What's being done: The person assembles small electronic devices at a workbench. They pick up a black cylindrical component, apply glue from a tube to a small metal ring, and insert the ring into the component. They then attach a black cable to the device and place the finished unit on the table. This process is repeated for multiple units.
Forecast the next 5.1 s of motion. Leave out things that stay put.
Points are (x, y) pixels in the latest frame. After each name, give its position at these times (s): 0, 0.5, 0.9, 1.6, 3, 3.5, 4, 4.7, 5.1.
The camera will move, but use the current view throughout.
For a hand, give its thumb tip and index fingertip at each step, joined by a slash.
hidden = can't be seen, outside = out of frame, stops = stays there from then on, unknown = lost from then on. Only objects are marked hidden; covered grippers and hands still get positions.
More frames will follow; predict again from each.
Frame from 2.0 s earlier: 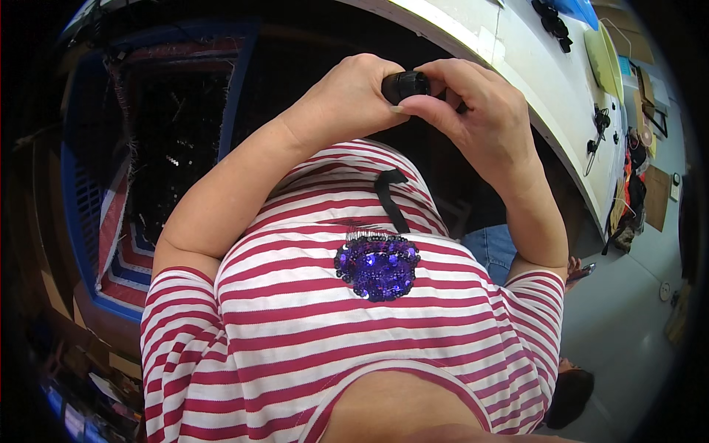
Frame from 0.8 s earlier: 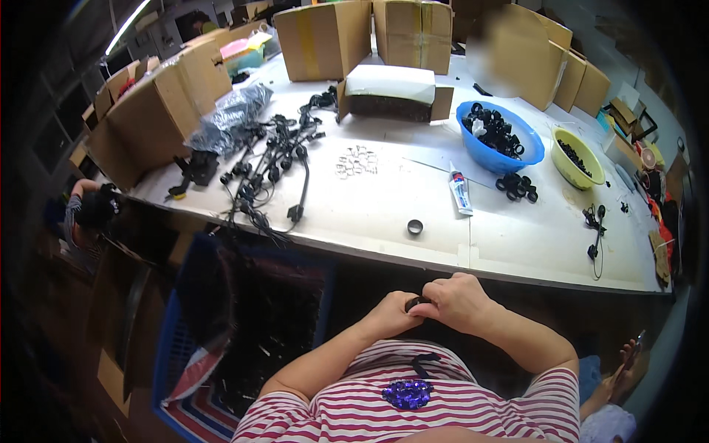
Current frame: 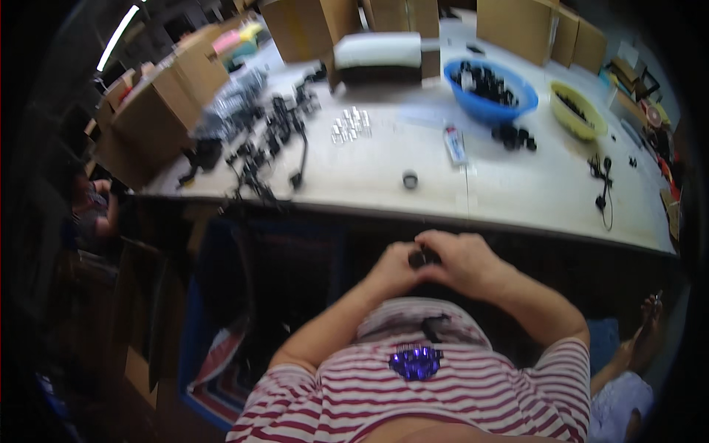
black gooseneck lamp with cable: (421, 258) (347, 225) (343, 215) (592, 222) (597, 191) stops
left hand: (436, 268)/(430, 259) (359, 239)/(358, 226) (350, 215)/(363, 208) (368, 223)/(380, 204) (404, 246)/(405, 234) (281, 159)/(280, 150) (264, 150)/(256, 146) (275, 144)/(264, 144) (264, 132)/(268, 140)
right hand: (420, 271)/(434, 251) (429, 288)/(417, 272) (417, 271)/(412, 271) (599, 190)/(565, 194) (568, 204)/(571, 187) (535, 167)/(534, 161) (382, 175)/(380, 160) (406, 160)/(405, 150) (401, 163)/(399, 155)

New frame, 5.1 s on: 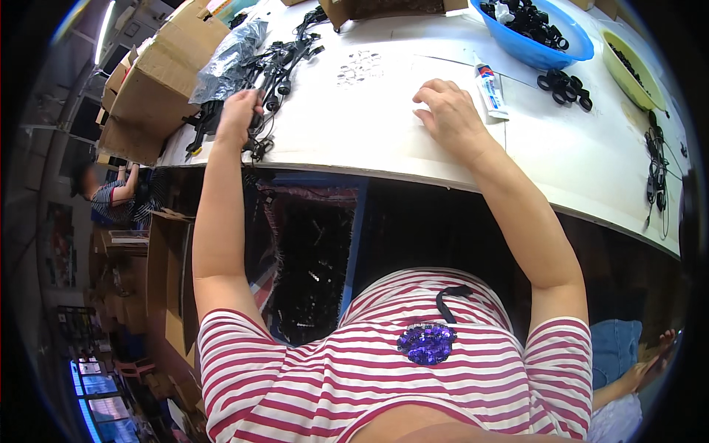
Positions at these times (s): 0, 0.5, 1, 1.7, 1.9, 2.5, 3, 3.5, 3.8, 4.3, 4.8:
black gooseneck lamp with cable: (255, 105) (168, 96) (289, 159) (387, 220) (363, 206) (355, 200) (429, 239) (430, 237) (433, 241) (442, 244) (435, 259)
left hand: (257, 87)/(265, 94) (165, 97)/(175, 90) (322, 175)/(314, 164) (304, 184)/(337, 165) (280, 189)/(310, 156) (282, 207)/(308, 167) (440, 254)/(443, 221) (393, 228)/(398, 232) (401, 231)/(404, 238) (412, 248)/(411, 243) (416, 251)/(420, 245)
right hand: (422, 110)/(420, 101) (424, 104)/(423, 97) (352, 228)/(353, 194) (430, 262)/(437, 257) (438, 256)/(439, 244) (451, 254)/(453, 251) (430, 231)/(426, 222) (429, 236)/(435, 236) (430, 245)/(432, 239) (434, 243)/(437, 238) (432, 251)/(434, 250)

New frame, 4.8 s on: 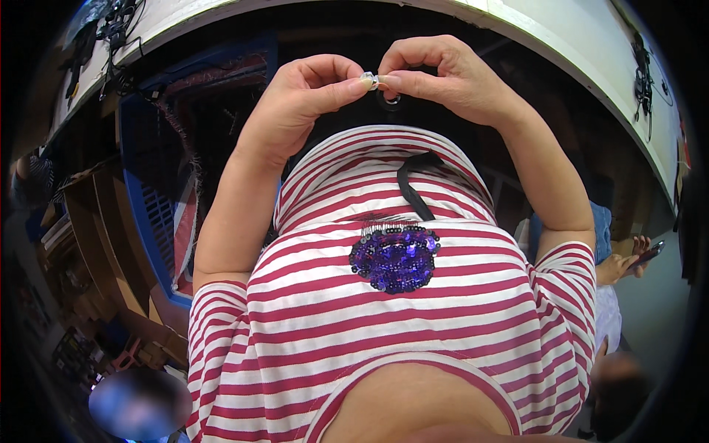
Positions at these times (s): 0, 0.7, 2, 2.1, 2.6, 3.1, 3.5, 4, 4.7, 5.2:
black gooseneck lamp with cable: (391, 97) (386, 87) (370, 77) (365, 75) (382, 59) (302, 41) (298, 55) (319, 44) (340, 65) (338, 68)
white glue tube: outside outside outside outside outside outside outside (404, 69) (404, 94) (396, 94)
left hand: (361, 87)/(364, 81) (359, 58)/(365, 63) (347, 59)/(350, 65) (352, 63)/(353, 66) (394, 81)/(385, 37) (339, 40)/(329, 46) (346, 62)/(327, 51) (374, 49)/(371, 40) (391, 76)/(384, 59) (385, 80)/(382, 68)
right hand: (386, 85)/(387, 88) (393, 66)/(389, 62) (379, 72)/(373, 62) (373, 69)/(366, 59) (395, 40)/(391, 38) outside outside (410, 50)/(418, 53) (390, 70)/(410, 72) (377, 72)/(401, 76)

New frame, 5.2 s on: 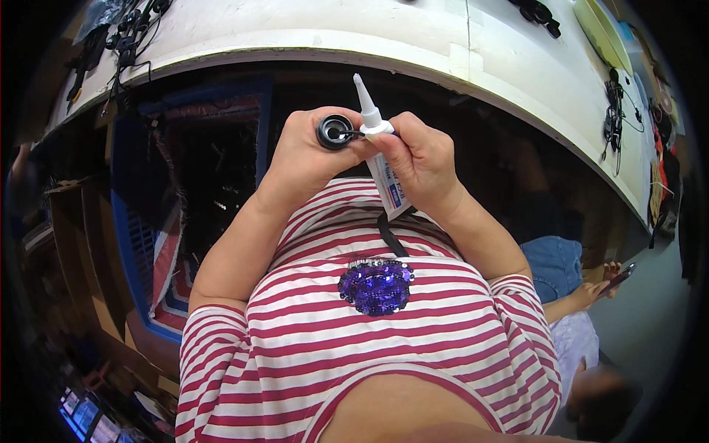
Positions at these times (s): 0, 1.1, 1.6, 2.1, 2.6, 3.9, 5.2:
black gooseneck lamp with cable: (335, 132) (334, 119) (326, 131) (325, 128) (332, 121) (317, 63) (322, 86)
white glue tube: (384, 164) (458, 163) (433, 182) (416, 181) (446, 156) (487, 10) (487, 10)
left hand: (375, 147)/(372, 134) (372, 141)/(373, 115) (364, 150)/(367, 129) (362, 145)/(365, 126) (364, 139)/(370, 121) (337, 82)/(341, 30) (342, 113)/(344, 58)
right hand: (369, 139)/(389, 143) (434, 109)/(427, 157) (389, 128)/(385, 174) (371, 142)/(366, 158) (388, 114)/(390, 151) (363, 159)/(349, 122) (365, 151)/(358, 141)

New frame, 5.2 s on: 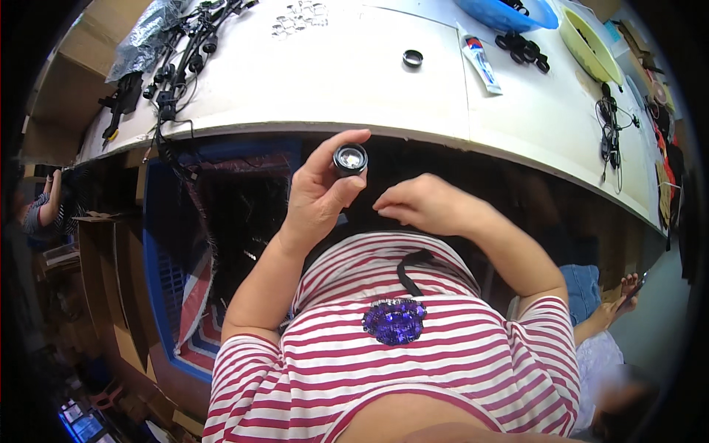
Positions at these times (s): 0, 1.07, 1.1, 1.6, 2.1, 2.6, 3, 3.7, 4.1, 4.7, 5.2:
black gooseneck lamp with cable: (350, 159) (330, 145) (334, 146) (365, 161) (347, 159) (331, 152) (336, 150) (360, 168) (373, 177) (380, 175) (383, 178)
small clear lens: hidden (335, 122) (339, 131) (366, 160) (350, 153) (332, 146) (336, 144) hidden hidden hidden hidden
black ring cap: (412, 59) (412, 59) (412, 59) (412, 59) (399, 55) (373, 60) (383, 80) (370, 161) (381, 175) (391, 172) (394, 177)
left hand: (367, 183)/(365, 133) (338, 164)/(349, 147) (341, 166)/(351, 149) (371, 181)/(375, 164) (357, 179)/(363, 155) (341, 170)/(349, 148) (346, 167)/(353, 146) (375, 189)/(375, 175) (383, 195)/(382, 179) (390, 194)/(389, 179) (391, 196)/(390, 183)
right hand: (387, 209)/(381, 200) (346, 130)/(335, 112) (349, 137)/(338, 118) (384, 163)/(365, 131) (394, 63)/(396, 50) (373, 74)/(371, 54) (388, 87)/(387, 68) (382, 177)/(365, 144) (387, 194)/(372, 157) (393, 197)/(382, 155) (399, 197)/(386, 158)

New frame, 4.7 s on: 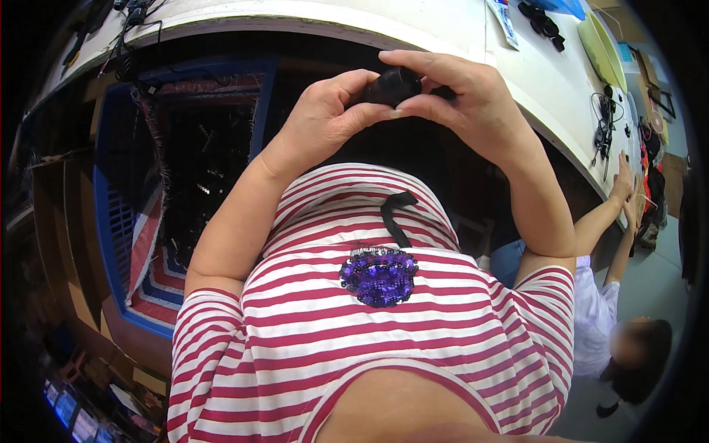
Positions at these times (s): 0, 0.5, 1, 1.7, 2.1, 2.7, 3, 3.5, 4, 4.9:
black gooseneck lamp with cable: (381, 90) (383, 93) (383, 91) (382, 94) (385, 101) (381, 97) (383, 95) (382, 99) (383, 105) (391, 111)
black ring cap: (401, 84) (404, 90) (404, 84) (403, 89) (407, 96) (400, 93) (404, 89) (403, 93) (404, 98) (411, 106)
left hand: (390, 112)/(389, 97) (390, 115)/(389, 101) (393, 114)/(391, 102) (392, 117)/(389, 102) (393, 124)/(393, 110) (393, 116)/(390, 103) (395, 117)/(390, 105) (398, 120)/(391, 107) (398, 125)/(391, 111) (402, 132)/(397, 110)
right hand: (399, 112)/(394, 64) (406, 113)/(398, 67) (405, 109)/(402, 65) (410, 111)/(399, 74) (411, 118)/(407, 80) (407, 111)/(397, 70) (412, 107)/(401, 68) (406, 115)/(404, 70) (411, 118)/(409, 80) (411, 123)/(423, 88)

